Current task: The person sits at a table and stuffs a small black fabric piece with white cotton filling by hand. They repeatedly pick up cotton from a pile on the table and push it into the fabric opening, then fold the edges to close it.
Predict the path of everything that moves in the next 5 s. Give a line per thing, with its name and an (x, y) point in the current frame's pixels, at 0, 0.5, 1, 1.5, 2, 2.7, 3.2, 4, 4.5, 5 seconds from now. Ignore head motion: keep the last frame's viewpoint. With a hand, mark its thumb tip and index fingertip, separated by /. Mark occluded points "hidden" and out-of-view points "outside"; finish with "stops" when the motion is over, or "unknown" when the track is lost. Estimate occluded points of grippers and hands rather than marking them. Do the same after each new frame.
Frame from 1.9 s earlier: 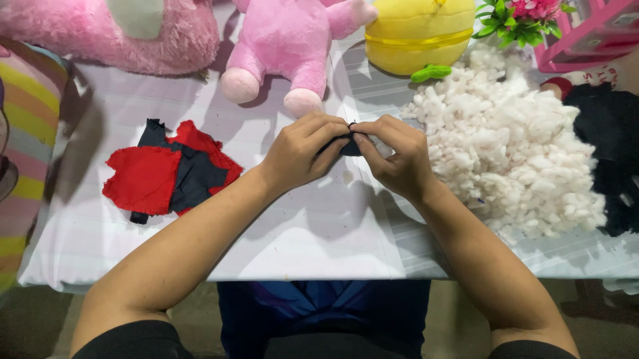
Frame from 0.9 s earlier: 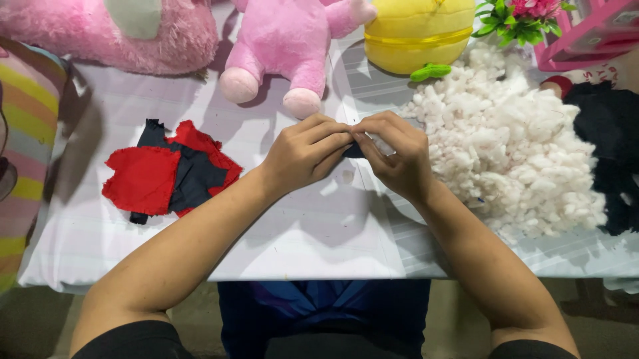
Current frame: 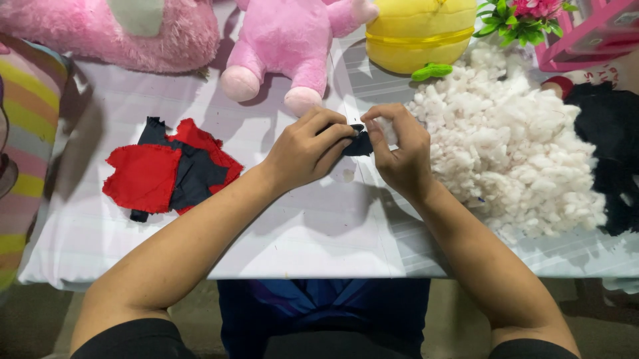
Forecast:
small black fabric piece: (356, 143) (349, 137) (354, 139) (351, 137) (352, 135) (348, 128) (344, 119) (344, 120) (349, 126) (348, 125)
left hand: (348, 135)/(352, 133) (348, 132)/(344, 131) (351, 146)/(345, 136) (341, 136)/(345, 134) (344, 137)/(350, 125) (347, 136)/(338, 128) (333, 122)/(331, 124) (338, 127)/(335, 123) (340, 133)/(341, 127) (339, 133)/(338, 126)
right hand: (373, 118)/(367, 118) (360, 126)/(361, 121) (369, 121)/(362, 128) (370, 120)/(360, 130) (372, 118)/(363, 130) (365, 124)/(383, 128) (366, 139)/(364, 129) (364, 124)/(371, 148) (353, 145)/(342, 144) (365, 157)/(344, 150)

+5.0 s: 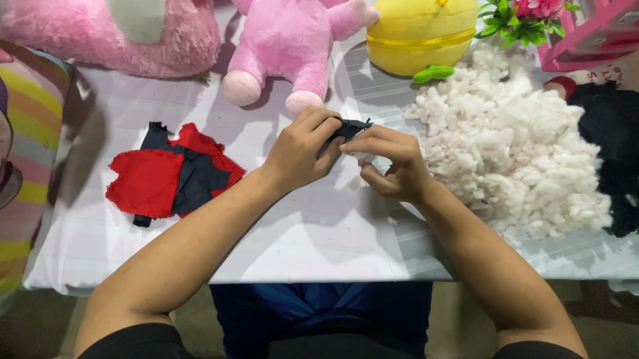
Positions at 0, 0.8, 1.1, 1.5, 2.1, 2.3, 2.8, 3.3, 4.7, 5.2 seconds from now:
small black fabric piece: (349, 129) (344, 135) (349, 127) (343, 141) (340, 148) (341, 144) (353, 141) (346, 140) (344, 142) (348, 145)
left hand: (340, 136)/(340, 130) (342, 142)/(344, 139) (339, 139)/(345, 142) (350, 146)/(350, 143) (354, 146)/(345, 146) (356, 145)/(351, 143) (346, 139)/(352, 142) (345, 138)/(351, 140) stops
right hand: (367, 160)/(345, 154) (356, 135)/(352, 134) (350, 140)/(343, 144) (354, 135)/(349, 134) (349, 139)/(344, 137) (354, 135)/(347, 137) (363, 128)/(356, 126) (359, 136)/(357, 136) (359, 134)/(356, 131) (364, 136)/(358, 136)

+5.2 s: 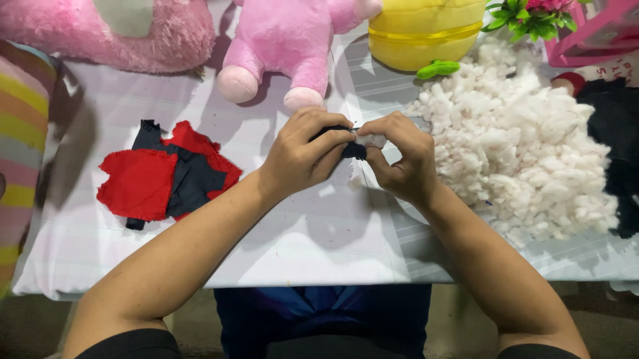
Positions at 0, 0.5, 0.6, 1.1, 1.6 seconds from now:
right hand: (366, 137)/(360, 136) (367, 130)/(360, 127) (364, 131)/(361, 129) (368, 128)/(366, 123) (374, 133)/(360, 127)

